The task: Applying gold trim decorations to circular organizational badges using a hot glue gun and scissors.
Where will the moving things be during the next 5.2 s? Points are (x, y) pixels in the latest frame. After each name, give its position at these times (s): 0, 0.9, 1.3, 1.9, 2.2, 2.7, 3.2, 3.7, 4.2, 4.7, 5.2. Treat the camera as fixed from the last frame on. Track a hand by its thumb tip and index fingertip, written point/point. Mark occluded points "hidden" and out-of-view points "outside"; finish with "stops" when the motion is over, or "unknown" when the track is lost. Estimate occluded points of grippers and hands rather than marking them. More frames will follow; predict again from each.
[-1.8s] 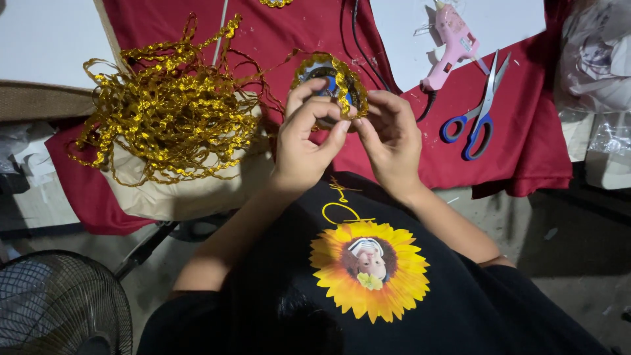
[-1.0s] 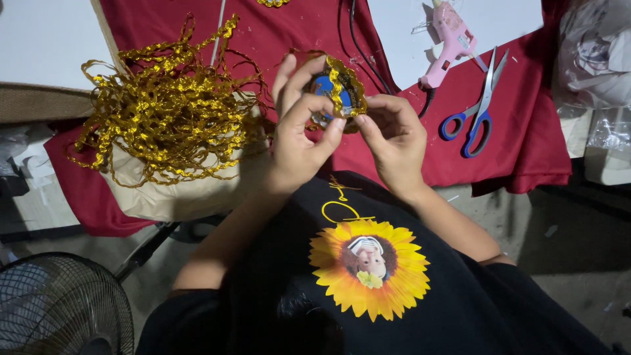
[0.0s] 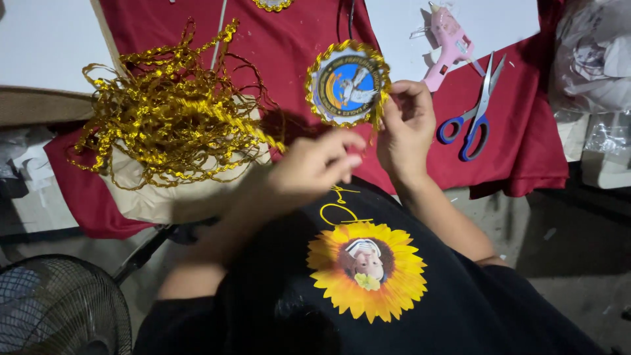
round eagle badge with gold trim: (347, 84) (336, 105) (346, 122) (355, 106) (363, 74) (364, 62) (361, 65) (356, 63) (304, 53) (331, 63) (331, 76)
blue-handled scissors: (478, 111) (478, 111) (478, 111) (478, 111) (478, 111) (478, 111) (478, 111) (478, 111) (477, 110) (461, 115) (473, 137)
tangled gold trim: (174, 114) (175, 114) (176, 114) (175, 116) (172, 117) (172, 115) (172, 114) (172, 114) (177, 112) (190, 122) (172, 113)
left hand: (355, 159)/(360, 146) (356, 131)/(358, 121) (355, 132)/(356, 114) (348, 131)/(343, 114) (347, 127)/(345, 90) (359, 125)/(364, 107) (360, 124)/(366, 106) (357, 119)/(365, 110) (328, 96)/(333, 92) (351, 102)/(357, 92) (348, 105)/(353, 96)
right hand: (383, 100)/(393, 91) (383, 115)/(389, 109) (384, 123)/(406, 122) (375, 124)/(381, 122) (386, 129)/(393, 123) (381, 120)/(391, 114) (379, 115)/(383, 103) (377, 117)/(382, 104) (466, 106)/(470, 117) (441, 128)/(466, 133) (438, 154)/(478, 136)

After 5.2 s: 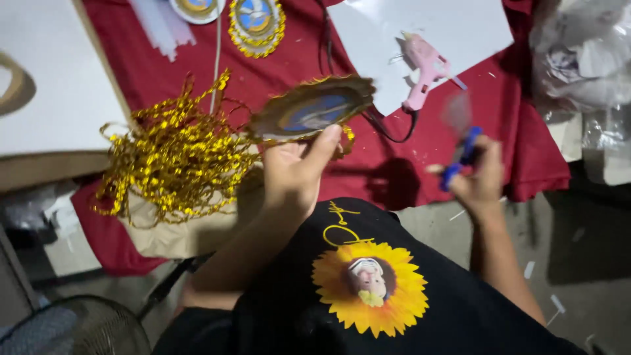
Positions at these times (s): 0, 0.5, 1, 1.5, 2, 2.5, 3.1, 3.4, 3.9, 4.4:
round eagle badge with gold trim: (312, 108) (309, 83) (310, 72) (303, 62) (284, 44) (279, 39) (278, 44) (277, 47) (280, 45) (266, 42)
blue-handled scissors: (461, 143) (425, 115) (395, 111) (373, 101) (367, 91) (370, 87) (377, 82) (376, 82) (382, 85) (415, 94)
tangled gold trim: (179, 158) (174, 171) (177, 176) (181, 175) (181, 176) (180, 172) (176, 174) (175, 176) (175, 175) (171, 171)
left hand: (330, 131)/(334, 122) (320, 140)/(325, 120) (327, 137)/(340, 124) (322, 124)/(332, 119) (307, 101)/(323, 101) (304, 97)/(307, 130) (306, 100)/(319, 102) (306, 99)/(321, 104) (298, 99)/(314, 105) (291, 91)/(307, 89)
right hand: (433, 163)/(468, 141) (408, 113)/(443, 107) (384, 117)/(411, 96) (365, 125)/(391, 91) (358, 129)/(387, 95) (363, 123)/(391, 89) (372, 112)/(403, 84) (372, 109)/(406, 82) (369, 109)/(406, 71) (389, 124)/(422, 85)

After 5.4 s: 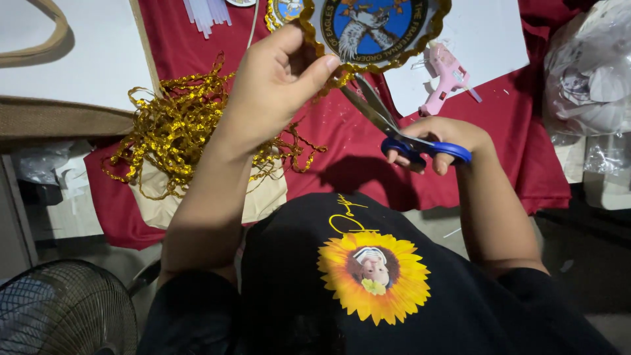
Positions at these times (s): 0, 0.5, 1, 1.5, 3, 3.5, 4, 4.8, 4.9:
round eagle badge with gold trim: (375, 18) (365, 12) (371, 17) (372, 22) (345, 54) (352, 78) (330, 75) (313, 82) (313, 85)
blue-handled scissors: (396, 136) (392, 131) (391, 119) (387, 120) (472, 124) (477, 129) stops
tangled gold trim: (187, 132) (188, 132) (187, 132) (186, 131) (202, 127) stops
left hand: (333, 65)/(335, 54) (331, 57)/(330, 46) (331, 62)/(331, 49) (334, 70)/(329, 64) (358, 99)/(357, 81) (366, 115)/(371, 106) (351, 101)/(356, 102) (339, 99)/(347, 101) (338, 100)/(345, 101)
right hand: (449, 178)/(393, 161) (444, 169)/(385, 157) (452, 155)/(390, 151) (452, 158)/(389, 152) (467, 117)/(476, 113) (386, 99)/(388, 101) (370, 95)/(365, 93) (394, 80)/(390, 95) (387, 81)/(387, 99)

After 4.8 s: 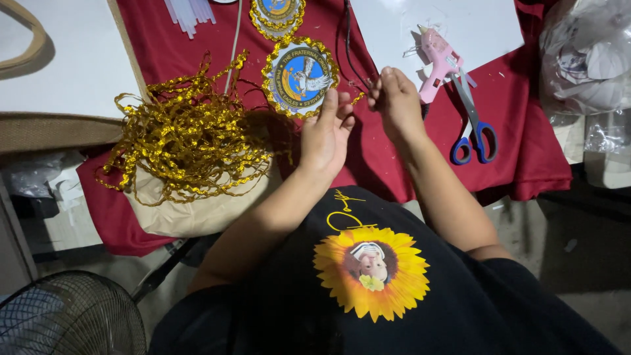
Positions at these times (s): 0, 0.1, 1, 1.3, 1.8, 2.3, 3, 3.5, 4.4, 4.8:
round eagle badge with gold trim: (301, 78) (301, 80) (332, 96) (328, 107) (333, 109) (340, 103) (338, 97) (336, 126) (314, 78) (310, 80)
left hand: (330, 94)/(337, 95) (328, 95)/(336, 95) (282, 99)/(298, 81) (310, 92)/(305, 64) (312, 90)/(314, 70) (316, 102)/(321, 91) (338, 146)/(348, 138) (326, 111)/(325, 81) (309, 76)/(300, 55) (293, 80)/(287, 63)
right hand: (385, 71)/(382, 87) (378, 72)/(379, 91) (371, 86)/(375, 75) (365, 88)/(367, 75) (368, 89)/(370, 75) (374, 97)/(375, 88) (378, 103)/(393, 74) (366, 108)/(364, 99) (442, 73)/(455, 76) (437, 82)/(452, 86)

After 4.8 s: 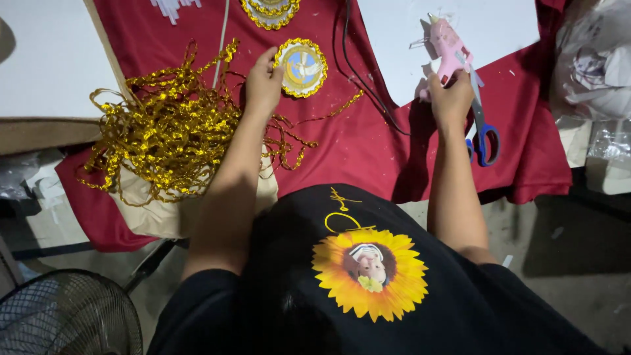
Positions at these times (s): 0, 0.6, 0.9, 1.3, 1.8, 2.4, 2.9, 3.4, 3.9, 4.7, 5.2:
round eagle badge with gold trim: (300, 68) (299, 63) (297, 61) (292, 60) (285, 63) (284, 62) (285, 62) (285, 62) (292, 78) (295, 78) (296, 81)
pink hot glue gun: (448, 49) (442, 45) (439, 38) (479, 30) (449, 46) (380, 66) (356, 60) (414, 44) (365, 89) (360, 86) (359, 89)
white backing sheet: (446, 30) (432, 22) (438, 21) (432, 17) (422, 27) stops
left hand: (281, 68)/(275, 49) (327, 80)/(313, 51) (323, 80)/(318, 55) (316, 83)/(313, 58) (317, 78)/(302, 66) (308, 72)/(306, 63) (307, 79)/(306, 72) (312, 72)/(305, 71) (310, 89)/(312, 89) (313, 91)/(313, 91) (316, 94)/(315, 94)
right hand: (433, 76)/(448, 80) (436, 77)/(458, 62) (435, 72)/(448, 55) (467, 46)/(455, 54) (437, 73)/(433, 51) (384, 81)/(382, 77) (362, 76)/(362, 70) (414, 62)/(412, 63) (370, 106)/(364, 101) (366, 102)/(363, 101) (363, 103)/(363, 105)

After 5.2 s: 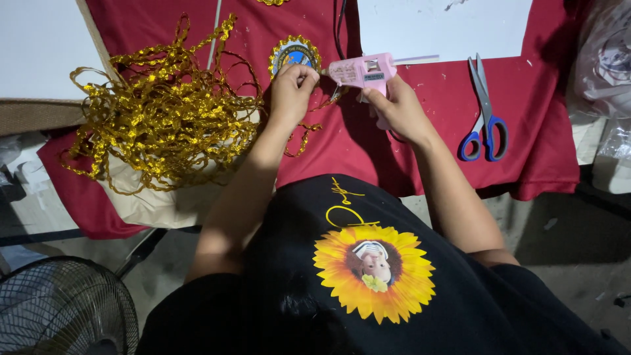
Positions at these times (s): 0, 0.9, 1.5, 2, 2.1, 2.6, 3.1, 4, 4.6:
round eagle badge with gold trim: (295, 61) (293, 64) (294, 65) (292, 66) (292, 66) (294, 65) (296, 60) (280, 59) outside
pink hot glue gun: (364, 74) (359, 73) (405, 55) (459, 37) (469, 39) (460, 40) (473, 36) (408, 53) (399, 76)
white backing sheet: (444, 13) (444, 13) (444, 13) (460, 14) (464, 12) (465, 10) (472, 7) outside outside
left hand: (315, 76)/(314, 77) (310, 76)/(311, 74) (315, 95)/(321, 79) (314, 97)/(318, 74) (314, 97)/(317, 74) (313, 95)/(319, 71) (315, 81)/(310, 66) (264, 45)/(260, 34) outside
right hand: (367, 90)/(367, 91) (363, 90)/(366, 85) (402, 72)/(389, 80) (464, 50)/(447, 46) (476, 48)/(459, 43) (467, 57)/(450, 51) (481, 51)/(458, 48) (413, 64)/(407, 55) (407, 91)/(398, 82)

